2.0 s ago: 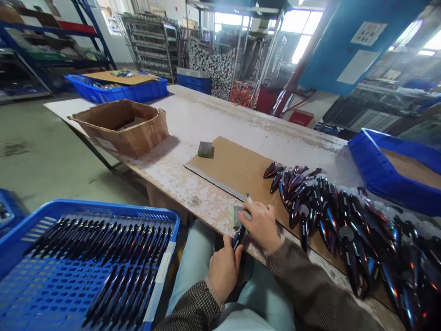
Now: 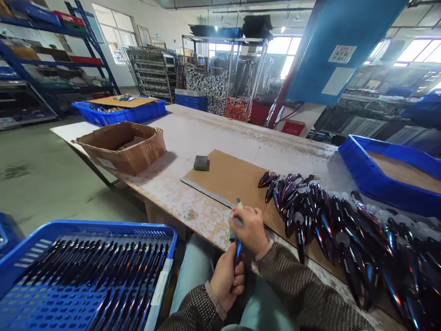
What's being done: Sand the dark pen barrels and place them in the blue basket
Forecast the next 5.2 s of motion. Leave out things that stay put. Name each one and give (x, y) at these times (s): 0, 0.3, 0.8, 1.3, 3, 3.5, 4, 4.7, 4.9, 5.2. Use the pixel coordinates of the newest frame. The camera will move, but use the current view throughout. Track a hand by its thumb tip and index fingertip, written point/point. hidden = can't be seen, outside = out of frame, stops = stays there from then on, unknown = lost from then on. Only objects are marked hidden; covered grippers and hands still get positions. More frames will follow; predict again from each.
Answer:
green and grey sanding sponge: (236, 226) (237, 226) (253, 218) (264, 217) hidden hidden (288, 222) (292, 220) (278, 211) (273, 211)
dark glossy pen barrel: (238, 252) (238, 254) (246, 261) (243, 263) (69, 319) (90, 321) hidden hidden hidden hidden
left hand: (236, 237)/(242, 255) (236, 237)/(239, 255) (237, 242)/(250, 263) (240, 247)/(247, 268) (83, 317)/(71, 328) (99, 324)/outside (108, 271)/(105, 275) (292, 218)/(276, 216) (279, 212)/(266, 201) (267, 216)/(275, 207)
right hand: (235, 211)/(237, 210) (236, 212)/(238, 211) (247, 209)/(248, 211) (260, 206)/(259, 209) unknown

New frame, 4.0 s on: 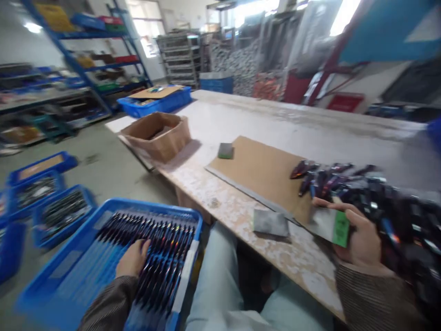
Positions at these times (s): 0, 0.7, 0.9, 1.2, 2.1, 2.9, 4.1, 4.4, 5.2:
green and grey sanding sponge: (329, 225) (336, 224) (317, 212) (310, 211) (335, 213) (289, 216) (269, 225) (269, 224) (272, 238)
dark glossy pen barrel: hidden hidden hidden hidden (303, 159) (246, 222) (264, 255) (265, 254) (265, 258)
left hand: (148, 241)/(147, 243) (337, 222)/(312, 215) (318, 212)/(300, 198) (301, 216)/(313, 206) (308, 160)/(300, 157) (250, 229)/(248, 216) (261, 263)/(256, 259) (262, 263)/(257, 259) (265, 265)/(260, 257)
right hand: (342, 213)/(337, 210) (372, 212)/(349, 202) (356, 207)/(333, 200) (355, 206)/(319, 203) (349, 208)/(326, 191) (289, 211)/(284, 198) (261, 224)/(264, 209) (261, 226)/(262, 210) (267, 229)/(272, 220)

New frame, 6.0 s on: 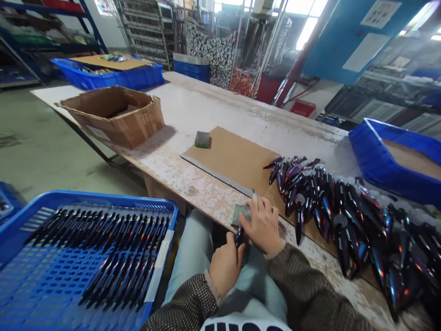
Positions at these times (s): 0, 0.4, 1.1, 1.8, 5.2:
green and grey sanding sponge: (243, 215) (260, 201) (248, 204) (258, 200) (285, 210)
dark glossy pen barrel: (239, 238) (239, 248) (240, 245) (249, 247) (83, 268)
left hand: (239, 247)/(236, 244) (237, 228)/(248, 243) (235, 228)/(246, 244) (241, 225)/(249, 253) (96, 253)/(93, 257)
right hand: (241, 214)/(245, 207) (253, 200)/(257, 195) (240, 205)/(245, 199) (253, 201)/(257, 198) (284, 204)/(283, 196)

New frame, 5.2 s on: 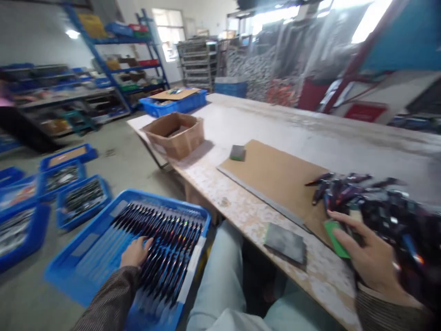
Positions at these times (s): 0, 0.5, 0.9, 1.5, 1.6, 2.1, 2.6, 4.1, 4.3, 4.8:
green and grey sanding sponge: (338, 238) (350, 234) (351, 233) (324, 232) (307, 227) (290, 220) (280, 225) (286, 240) (290, 218) (281, 224)
dark glossy pen barrel: (145, 246) hidden hidden hidden (147, 258) stops
dark glossy pen barrel: hidden (322, 175) (326, 173) (273, 249) (274, 252) (276, 256) (274, 253) (275, 262) (275, 258) (275, 257)
left hand: (152, 237)/(150, 240) (308, 179)/(309, 173) (329, 178)/(324, 171) (266, 260)/(267, 247) (269, 263)/(269, 251) (269, 268)/(268, 257) (271, 268)/(269, 260) (273, 271)/(272, 269) (274, 267)/(273, 271) (269, 251)/(278, 271)
right hand: (336, 229)/(335, 220) (343, 227)/(347, 216) (345, 226)/(347, 214) (317, 224)/(316, 215) (303, 221)/(302, 213) (280, 220)/(281, 214) (277, 223)/(278, 216) (282, 226)/(281, 220) (287, 212)/(288, 210) (273, 219)/(276, 215)

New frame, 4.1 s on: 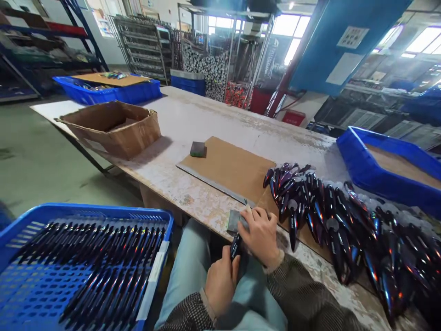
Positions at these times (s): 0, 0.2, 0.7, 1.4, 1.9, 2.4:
green and grey sanding sponge: (242, 223) (244, 203) (237, 210) (242, 205) (260, 206) (268, 207)
left hand: (234, 253)/(233, 253) (234, 250)/(234, 254) (229, 237)/(237, 252) (228, 236)/(236, 253) (232, 229)/(236, 258) (237, 235)/(243, 253)
right hand: (238, 212)/(237, 207) (242, 199)/(242, 197) (230, 207)/(233, 203) (237, 203)/(239, 199) (256, 200)/(256, 196) (262, 200)/(256, 194)

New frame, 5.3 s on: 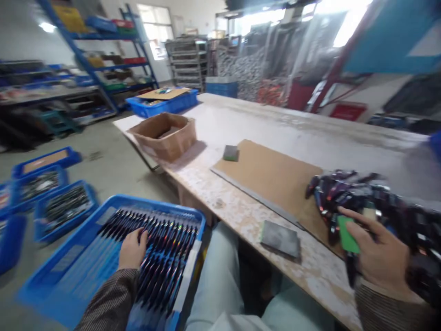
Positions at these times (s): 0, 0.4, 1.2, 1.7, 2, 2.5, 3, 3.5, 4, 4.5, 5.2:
green and grey sanding sponge: (349, 235) (365, 237) hidden hidden hidden (284, 224) (266, 226) (272, 218) (280, 219) (271, 215) (271, 215)
dark glossy pen barrel: (140, 239) hidden hidden hidden hidden (124, 269) stops
dark glossy pen barrel: (311, 187) (311, 187) (285, 191) (267, 246) (270, 254) (263, 252) (264, 255) (264, 250) stops
left hand: (148, 232)/(150, 228) (292, 189)/(291, 180) (289, 206)/(277, 192) (273, 266)/(265, 249) (273, 272)/(263, 256) (261, 265)/(260, 254) (262, 264)/(259, 255) (261, 264)/(258, 256) (260, 262)/(257, 259) (262, 264)/(260, 262) (262, 264)/(260, 262)
right hand: (351, 220)/(349, 213) (365, 228)/(365, 217) unknown

